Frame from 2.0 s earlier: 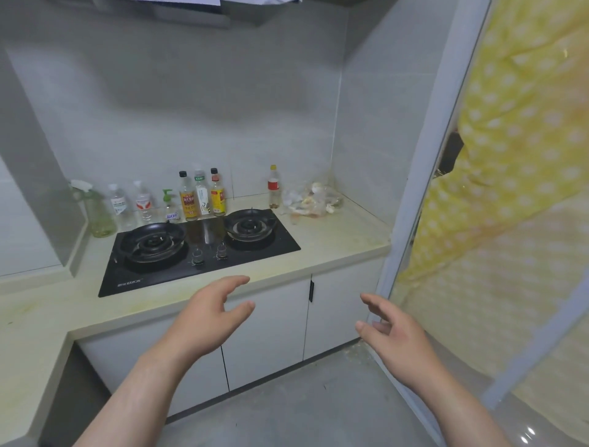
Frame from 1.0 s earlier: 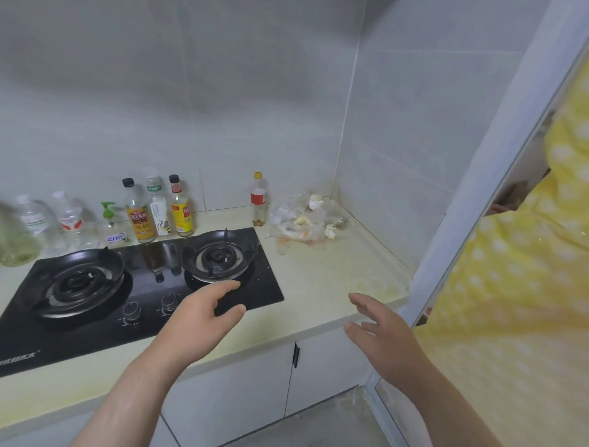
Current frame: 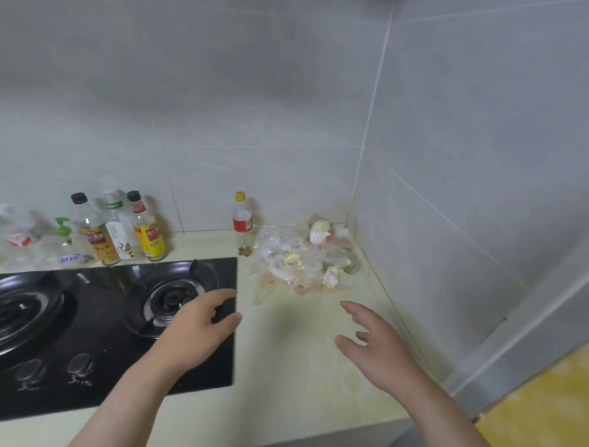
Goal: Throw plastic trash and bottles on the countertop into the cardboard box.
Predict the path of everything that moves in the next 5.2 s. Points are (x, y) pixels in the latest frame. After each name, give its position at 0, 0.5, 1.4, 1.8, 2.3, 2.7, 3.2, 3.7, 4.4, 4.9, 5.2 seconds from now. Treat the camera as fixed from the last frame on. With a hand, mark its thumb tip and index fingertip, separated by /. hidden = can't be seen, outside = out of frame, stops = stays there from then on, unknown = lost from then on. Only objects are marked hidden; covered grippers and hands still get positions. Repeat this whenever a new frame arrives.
plastic bottle with yellow cap and red label: (242, 224) (242, 224) (253, 220) (260, 214) (237, 214) (214, 224) (188, 258) (50, 377) hidden hidden hidden
crumpled clear plastic bags with black print: (288, 256) (288, 256) (286, 255) (286, 255) (286, 242) (281, 239) (275, 268) (196, 327) outside hidden hidden
left hand: (238, 313)/(238, 286) (247, 248)/(244, 232) (260, 222)/(242, 211) (268, 220)/(261, 212) (247, 218)/(241, 208) (227, 228)/(219, 216) (206, 264)/(196, 248) (93, 380)/(62, 358) unknown
right hand: (335, 334)/(340, 299) (303, 278)/(308, 255) (289, 272)/(298, 255) (292, 265)/(295, 253) (298, 242)/(297, 234) (292, 228)/(294, 228) (278, 244)/(296, 238) (207, 297)/(231, 287) outside unknown

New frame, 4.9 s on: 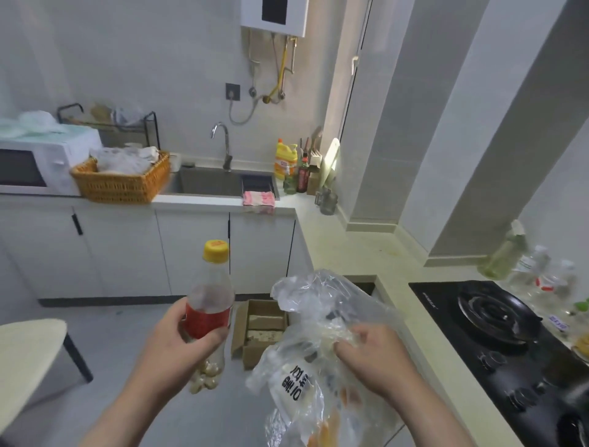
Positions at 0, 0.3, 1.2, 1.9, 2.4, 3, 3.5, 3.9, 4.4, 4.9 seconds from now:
plastic bottle with yellow cap and red label: (208, 319) (191, 292) (235, 199) (227, 200) (243, 255) (253, 306) (257, 320) (257, 324) (250, 324) (250, 324)
crumpled clear plastic bags with black print: (318, 359) (287, 322) (279, 229) (259, 224) (264, 264) (269, 313) (272, 322) stops
left hand: (227, 335)/(219, 308) (211, 308)/(200, 288) (242, 209)/(235, 205) (231, 209)/(230, 209) (247, 260)/(243, 261) (257, 311)/(255, 310) (259, 323)/(256, 324) (258, 328)/(253, 326) (263, 317)/(261, 315) (245, 283)/(246, 282)
right hand: (338, 345)/(354, 357) (303, 306)/(313, 314) (288, 221)/(296, 224) (265, 220)/(266, 223) (265, 265)/(262, 260) (269, 315)/(270, 312) (269, 328)/(269, 325) (265, 331)/(270, 325) (268, 326)/(271, 321) (263, 292)/(265, 291)

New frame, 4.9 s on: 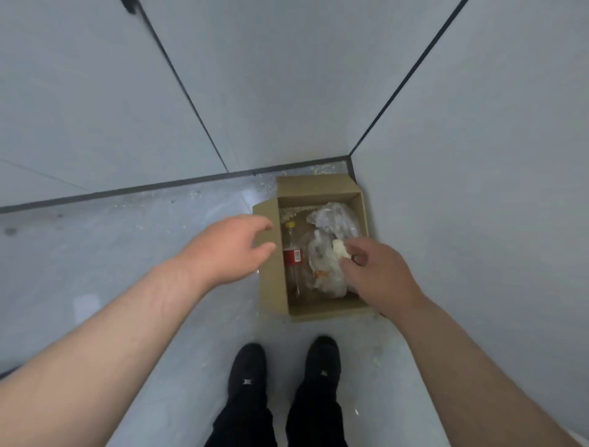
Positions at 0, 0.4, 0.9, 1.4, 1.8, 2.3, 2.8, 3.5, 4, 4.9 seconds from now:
left hand: (275, 238)/(273, 218) (107, 226)/(154, 131) unknown
right hand: (341, 257)/(341, 239) (429, 296)/(419, 216) unknown

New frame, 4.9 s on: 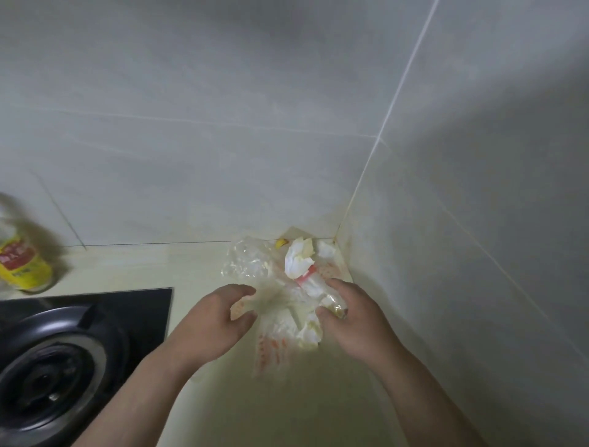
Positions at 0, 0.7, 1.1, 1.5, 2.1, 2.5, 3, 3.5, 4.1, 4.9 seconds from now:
yellow-capped plastic bottle with crumpled tissue: (308, 274) (300, 271) (301, 271) (307, 269) (299, 291) (276, 331) outside hidden hidden hidden
clear plastic wrappers with orange print: (253, 272) (259, 267) (271, 271) (274, 281) (249, 306) (212, 352) outside outside hidden hidden
left hand: (254, 309)/(258, 286) (286, 293)/(257, 249) (284, 285)/(278, 254) (267, 280)/(263, 282) (231, 308)/(234, 309) (208, 381)/(194, 352) outside unknown
right hand: (320, 306)/(324, 274) (295, 278)/(303, 246) (291, 276)/(304, 248) (300, 276)/(314, 241) (287, 303)/(308, 252) (261, 347)/(285, 271) outside/(209, 338) unknown

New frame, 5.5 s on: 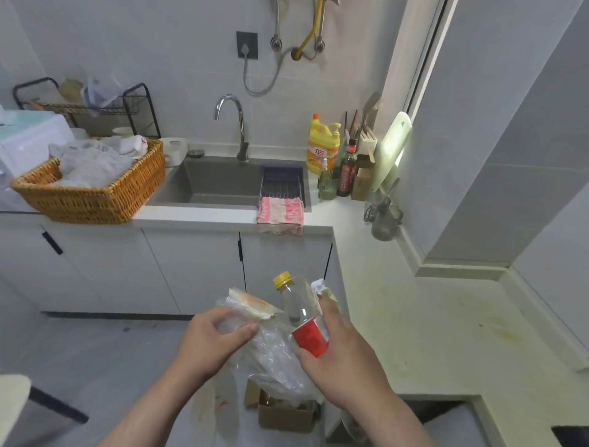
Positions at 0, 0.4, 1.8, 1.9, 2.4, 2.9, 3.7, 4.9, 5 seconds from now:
yellow-capped plastic bottle with crumpled tissue: (310, 335) (309, 282) (302, 356) (301, 359) (296, 365) (297, 363) (297, 363) hidden hidden
clear plastic wrappers with orange print: (262, 343) (272, 290) (288, 341) (287, 348) (285, 355) (285, 352) (290, 371) stops
left hand: (256, 327)/(253, 323) (271, 275)/(267, 270) (289, 346)/(286, 349) (287, 352)/(285, 355) (286, 358)/(276, 355) (282, 351)/(282, 345) (275, 368)/(277, 361) (264, 257)/(272, 253) (267, 251)/(275, 246)
right hand: (290, 336)/(322, 281) (292, 280)/(316, 246) (294, 353)/(309, 341) (294, 357)/(308, 346) (288, 362)/(300, 351) (288, 362)/(294, 352) (289, 365)/(295, 349) (286, 270)/(291, 266) (293, 265)/(299, 258)

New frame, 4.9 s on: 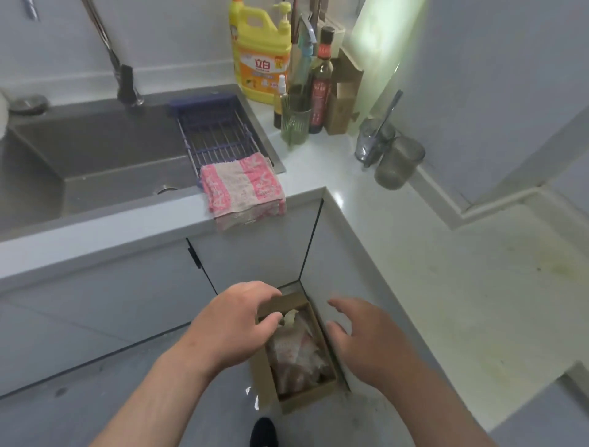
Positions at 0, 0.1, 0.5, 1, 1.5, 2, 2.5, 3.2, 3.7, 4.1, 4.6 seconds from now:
left hand: (281, 308)/(285, 288) (293, 306)/(297, 283) (517, 402)/(514, 339) unknown
right hand: (329, 316)/(324, 297) (350, 316)/(346, 289) outside unknown

